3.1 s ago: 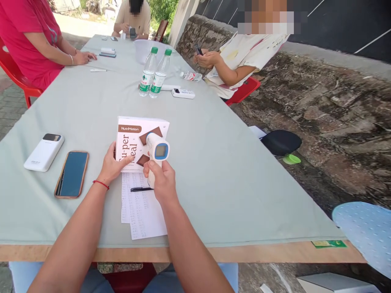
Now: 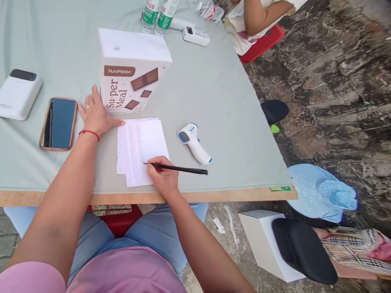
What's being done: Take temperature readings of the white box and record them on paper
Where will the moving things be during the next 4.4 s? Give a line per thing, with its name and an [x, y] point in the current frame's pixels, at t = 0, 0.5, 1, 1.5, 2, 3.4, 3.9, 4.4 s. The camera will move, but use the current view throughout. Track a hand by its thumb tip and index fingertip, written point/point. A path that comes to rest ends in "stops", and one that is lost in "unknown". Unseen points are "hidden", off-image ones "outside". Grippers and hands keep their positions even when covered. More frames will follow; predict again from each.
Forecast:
white Super Meal box: [134, 72] [134, 72] [134, 72] [134, 72] [134, 72] [134, 72] [125, 72] [114, 70]
white and blue infrared thermometer: [193, 142] [193, 142] [193, 142] [193, 142] [193, 142] [193, 142] [193, 142] [185, 137]
black pen: [176, 168] [168, 169] [168, 170] [168, 169] [167, 170] [168, 169] [166, 175] [137, 135]
right hand: [148, 167]/[147, 167] [147, 168]/[145, 169] [147, 169]/[145, 170] [148, 168]/[146, 170] [149, 168]/[147, 170] [150, 167]/[149, 168] [160, 156]/[155, 150] [176, 144]/[194, 134]

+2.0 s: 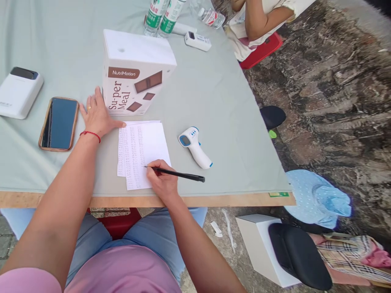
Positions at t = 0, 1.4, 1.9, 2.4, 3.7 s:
white Super Meal box: [137, 73] [137, 73] [129, 70] [119, 67] [153, 71]
white and blue infrared thermometer: [194, 145] [194, 145] [194, 145] [186, 139] [159, 130]
black pen: [175, 173] [177, 173] [176, 180] [145, 136] [145, 136]
right hand: [151, 169]/[149, 171] [152, 168]/[150, 169] [162, 157]/[157, 151] [179, 145]/[197, 136] [145, 135]/[142, 145]

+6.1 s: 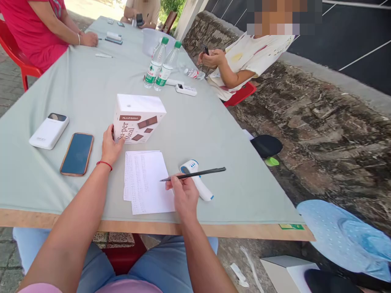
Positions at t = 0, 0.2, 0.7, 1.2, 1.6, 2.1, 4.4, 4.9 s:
black pen: [194, 174] [183, 198] [177, 198] [173, 198] [173, 199] [173, 198] [176, 198] [179, 198]
right hand: [170, 178]/[170, 180] [159, 190]/[157, 189] [154, 195]/[152, 196] [152, 195]/[150, 197] [152, 195]/[151, 197] [152, 196]/[151, 198] [155, 195]/[153, 197] [156, 194]/[155, 196]

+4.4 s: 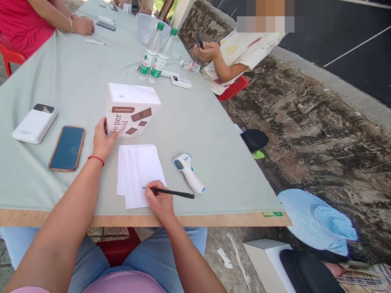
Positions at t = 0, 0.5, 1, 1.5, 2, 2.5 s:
white Super Meal box: hidden hidden [130, 114] [128, 117] [146, 125] [158, 133]
white and blue infrared thermometer: [187, 171] [187, 171] [187, 171] [183, 165] [212, 154] [196, 144]
black pen: [169, 192] [172, 192] [157, 178] [143, 167] stops
right hand: [148, 189]/[147, 191] [150, 188]/[149, 190] [158, 169]/[155, 162] [176, 169]/[191, 161] [190, 163]/[179, 168] [172, 154]/[162, 161]

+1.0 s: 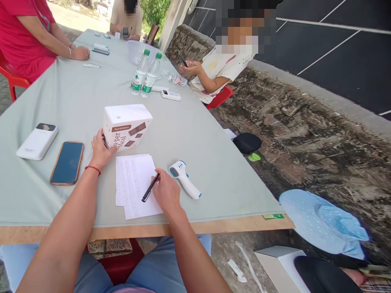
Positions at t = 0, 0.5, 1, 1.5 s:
white Super Meal box: [126, 128] [124, 131] [141, 138] [152, 145]
white and blue infrared thermometer: [183, 177] [179, 173] [195, 163] [180, 155]
black pen: [151, 187] [138, 178] stops
left hand: [118, 149]/[107, 130] [117, 142]/[107, 135] [128, 146]/[123, 141] [137, 156]/[131, 146]
right hand: [155, 178]/[153, 171] [174, 177]/[188, 169] [181, 172]/[173, 176] [164, 164]/[157, 171]

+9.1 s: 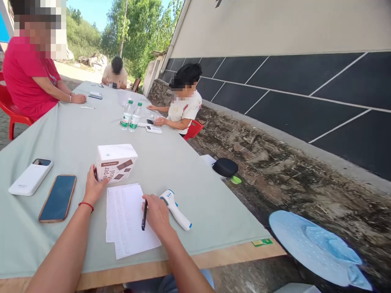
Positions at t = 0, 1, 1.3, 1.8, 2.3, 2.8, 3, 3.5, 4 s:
white and blue infrared thermometer: [174, 208] [164, 186] [132, 179] [131, 182] [130, 184] [131, 183] [131, 184] [141, 178] [157, 173]
black pen: [145, 215] [126, 202] stops
left hand: [110, 178]/[96, 165] [108, 173]/[103, 171] [107, 172]/[102, 169] [110, 171]/[105, 169] [110, 172]/[106, 169] [110, 172]/[106, 170] [111, 172]/[107, 170] [112, 173]/[107, 168] [111, 172]/[105, 167]
right hand: [148, 204]/[142, 200] [156, 190]/[155, 192] [129, 185]/[130, 191] [127, 191]/[128, 195] [126, 192]/[127, 197] [126, 192]/[127, 198] [126, 192]/[127, 198] [132, 185]/[131, 193] [146, 185]/[138, 183]

